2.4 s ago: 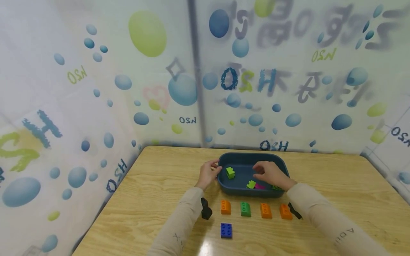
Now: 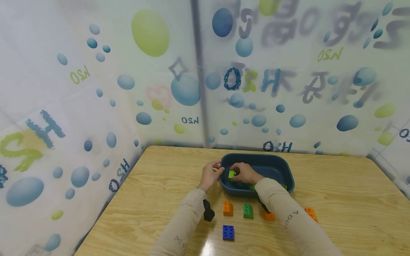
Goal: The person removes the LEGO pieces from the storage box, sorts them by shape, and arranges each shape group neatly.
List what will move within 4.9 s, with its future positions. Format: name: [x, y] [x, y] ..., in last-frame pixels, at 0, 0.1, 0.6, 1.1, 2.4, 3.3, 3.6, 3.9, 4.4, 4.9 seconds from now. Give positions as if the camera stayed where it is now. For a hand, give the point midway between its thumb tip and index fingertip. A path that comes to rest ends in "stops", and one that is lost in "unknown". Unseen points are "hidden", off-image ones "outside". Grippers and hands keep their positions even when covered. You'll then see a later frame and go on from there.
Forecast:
lime green six-stud LEGO brick: [232, 174] [233, 174] [235, 173] [236, 176] [250, 224] [250, 234] stops
right hand: [227, 175] [228, 175] [230, 172] [231, 177] [243, 224] [241, 237] [243, 236] stops

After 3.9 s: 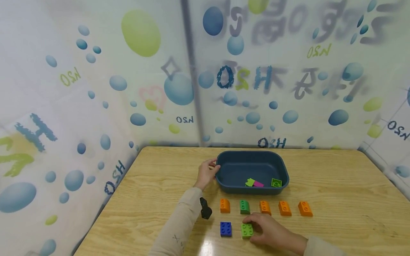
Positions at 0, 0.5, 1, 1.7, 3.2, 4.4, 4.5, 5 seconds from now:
lime green six-stud LEGO brick: [250, 182] [250, 182] [250, 182] [250, 182] [250, 182] [252, 174] [253, 173] [256, 172]
right hand: [242, 232] [241, 233] [241, 233] [243, 208] [243, 183] [247, 173] [248, 172] [251, 172]

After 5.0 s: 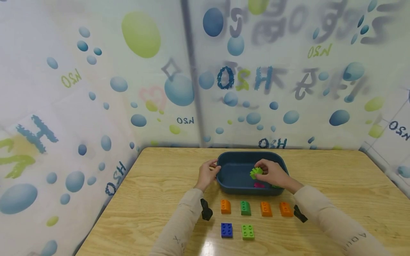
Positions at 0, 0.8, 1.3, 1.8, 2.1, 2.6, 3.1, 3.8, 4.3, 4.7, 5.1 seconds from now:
lime green six-stud LEGO brick: [256, 173] [264, 187] [268, 204] [271, 218] [270, 226] [272, 229] [271, 230] [272, 232] stops
right hand: [252, 173] [259, 187] [265, 203] [267, 220] [267, 228] [267, 232] [266, 231] [267, 235] [268, 235] [270, 227] [273, 202]

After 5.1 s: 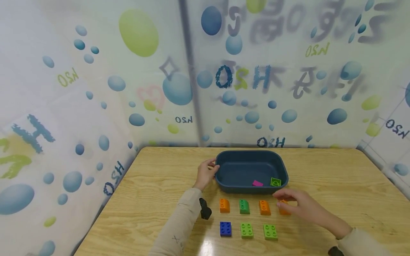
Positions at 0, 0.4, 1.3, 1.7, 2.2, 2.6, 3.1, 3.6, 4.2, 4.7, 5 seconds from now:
magenta LEGO brick: [258, 183] [258, 183] [258, 183] [255, 183] [253, 180] [253, 180] [254, 178] [253, 178] [254, 177] [254, 176] [255, 174]
right hand: [271, 200] [266, 183] [252, 180] [251, 183] [249, 179] stops

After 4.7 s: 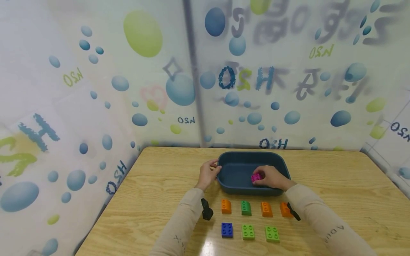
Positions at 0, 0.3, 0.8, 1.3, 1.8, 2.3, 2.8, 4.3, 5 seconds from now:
magenta LEGO brick: [256, 178] [257, 176] [263, 177] [273, 188] [287, 210] [291, 227] [293, 233] stops
right hand: [250, 179] [250, 178] [256, 180] [266, 189] [279, 212] [284, 228] [285, 234] [289, 234] [286, 201]

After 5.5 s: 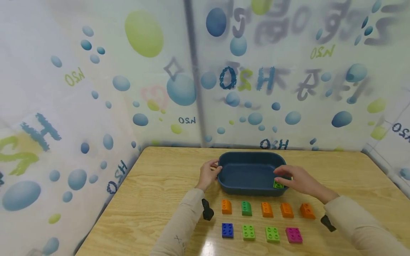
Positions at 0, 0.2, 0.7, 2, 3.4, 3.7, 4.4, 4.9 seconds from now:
lime green square LEGO brick: [278, 184] [278, 184] [278, 184] [261, 182] [260, 180] [260, 181] [263, 173] [279, 174]
right hand: [271, 177] [267, 176] [264, 178] [251, 179] [255, 183] [256, 183] [260, 175] [276, 176]

